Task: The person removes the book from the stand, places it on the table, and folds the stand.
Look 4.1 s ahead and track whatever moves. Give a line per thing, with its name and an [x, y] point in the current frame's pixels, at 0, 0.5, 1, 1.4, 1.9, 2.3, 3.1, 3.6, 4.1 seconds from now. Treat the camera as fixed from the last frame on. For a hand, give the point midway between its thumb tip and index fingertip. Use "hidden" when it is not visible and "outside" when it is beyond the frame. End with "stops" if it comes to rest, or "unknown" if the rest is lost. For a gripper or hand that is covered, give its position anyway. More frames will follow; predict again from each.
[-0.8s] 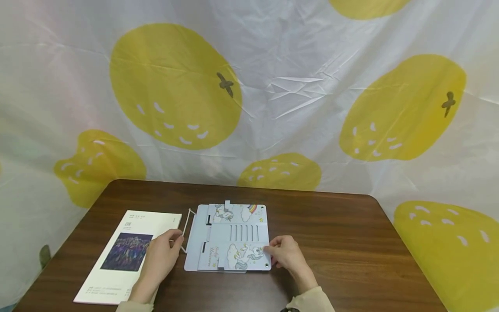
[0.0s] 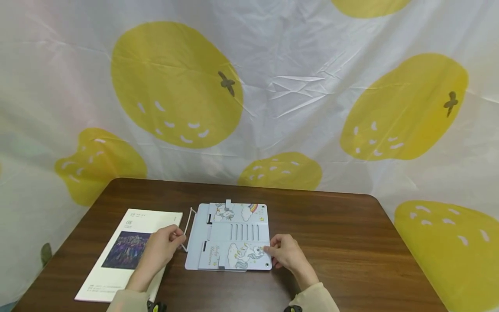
left hand: [191, 232] [198, 233] [207, 237] stops
right hand: [268, 244] [268, 244] [268, 245] [268, 245] [268, 245] [269, 244] [261, 216] [231, 206] [224, 204]

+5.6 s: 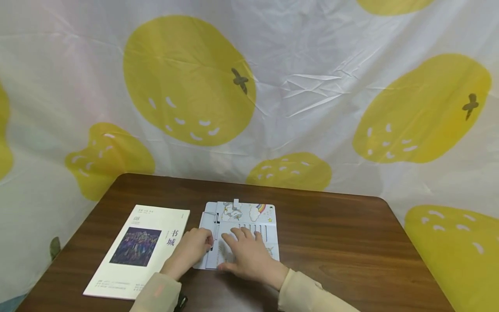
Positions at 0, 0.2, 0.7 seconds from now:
right hand: [225, 245] [226, 253] [233, 252]

